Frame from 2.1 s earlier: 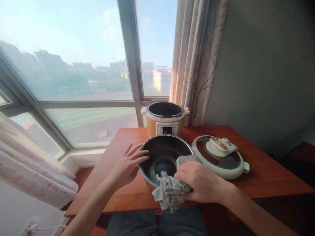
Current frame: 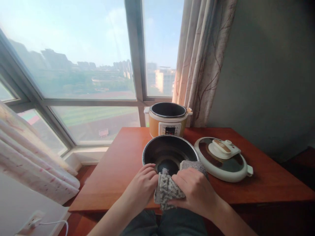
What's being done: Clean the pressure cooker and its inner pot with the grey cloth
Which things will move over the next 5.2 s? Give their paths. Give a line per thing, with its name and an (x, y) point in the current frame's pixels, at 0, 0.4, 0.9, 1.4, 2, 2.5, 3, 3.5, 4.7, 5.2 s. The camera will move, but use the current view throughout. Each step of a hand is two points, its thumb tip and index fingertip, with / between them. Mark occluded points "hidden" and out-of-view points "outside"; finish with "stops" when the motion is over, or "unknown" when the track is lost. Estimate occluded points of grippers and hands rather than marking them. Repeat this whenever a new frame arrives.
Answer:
grey patterned cloth: (173, 184) (177, 186) (177, 186) (173, 185) (177, 181) (177, 181) (171, 183) (175, 179) (175, 190) (182, 187)
left hand: (156, 182)/(161, 187) (140, 159)/(145, 163) (151, 182)/(156, 183) (157, 181)/(161, 184) (141, 157)/(148, 156) (160, 184)/(166, 184) (150, 176)/(155, 175) (140, 157)/(149, 154) (144, 159)/(150, 161) (136, 156)/(151, 151)
right hand: (166, 203)/(174, 186) (177, 213)/(178, 186) (172, 206)/(178, 186) (166, 207)/(175, 187) (178, 197)/(179, 178) (169, 198)/(176, 182) (166, 203)/(173, 184) (171, 194)/(178, 178) (176, 209)/(181, 190) (194, 183)/(191, 165)

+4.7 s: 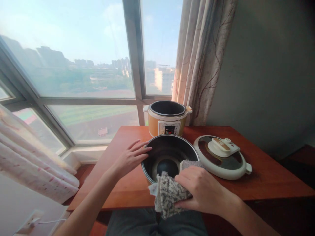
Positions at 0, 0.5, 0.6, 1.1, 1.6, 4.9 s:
grey patterned cloth: (175, 188) (182, 185) (183, 185) (198, 186) (178, 160) (179, 176)
left hand: (143, 158)/(149, 160) (136, 155)/(150, 150) (138, 157)/(151, 150) (184, 193)/(204, 178) (192, 158)/(190, 145) (162, 178)/(171, 186)
right hand: (175, 208)/(180, 189) (194, 181)/(191, 164) (204, 174)/(202, 160) (212, 173)/(205, 172) (184, 132)/(182, 135) (194, 146)/(192, 143)

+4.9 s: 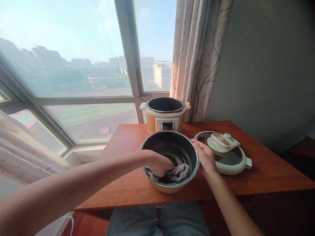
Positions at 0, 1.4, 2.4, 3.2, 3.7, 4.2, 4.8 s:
grey patterned cloth: (177, 173) (181, 170) (176, 161) (187, 163) (179, 159) (175, 160) (170, 162)
black-lined inner pot: (170, 161) (167, 161) (163, 163) (168, 162) stops
left hand: (160, 176)/(169, 183) (166, 178)/(170, 181) (186, 159)/(184, 157) (180, 171)/(183, 171) (186, 157)/(185, 150) unknown
right hand: (193, 142)/(191, 140) (187, 136)/(185, 136) (189, 157)/(190, 147) (192, 142)/(191, 140) (191, 142)/(188, 140) (188, 140)/(187, 137) (195, 156)/(194, 148)

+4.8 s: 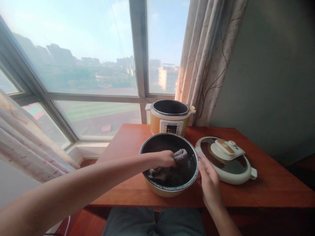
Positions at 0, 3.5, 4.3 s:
grey patterned cloth: (172, 165) hidden (183, 177)
right hand: (199, 161)/(198, 153) (203, 158)/(200, 152) (200, 150)/(197, 146)

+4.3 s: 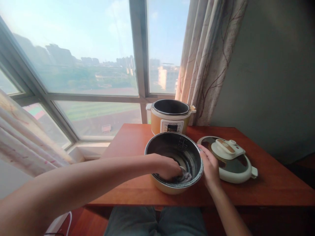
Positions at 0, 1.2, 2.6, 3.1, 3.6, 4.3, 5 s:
grey patterned cloth: (184, 176) (182, 173) (178, 162) (189, 169) (189, 170) (184, 165) (176, 173)
black-lined inner pot: (174, 163) (172, 161) (167, 161) (173, 163) stops
left hand: (171, 180)/(174, 183) (167, 176)/(173, 182) (186, 160)/(187, 160) (176, 178)/(180, 179) (179, 178)/(183, 177) (189, 163)/(190, 160) (162, 176)/(172, 180)
right hand: (201, 150)/(198, 145) (196, 145)/(194, 140) (194, 159)/(193, 151) (200, 152)/(201, 144) (198, 144)/(199, 138) (198, 144)/(198, 138) (200, 150)/(200, 145)

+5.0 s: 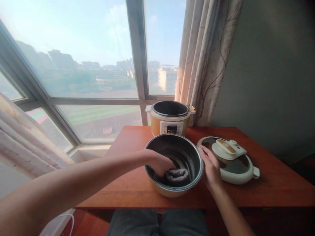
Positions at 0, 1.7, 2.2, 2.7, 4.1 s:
grey patterned cloth: (177, 175) hidden (183, 173) (176, 167) (180, 177)
right hand: (200, 151)/(200, 146) (196, 147)/(198, 140) (202, 155)/(200, 150) (198, 160)/(198, 152) (198, 156)/(197, 150)

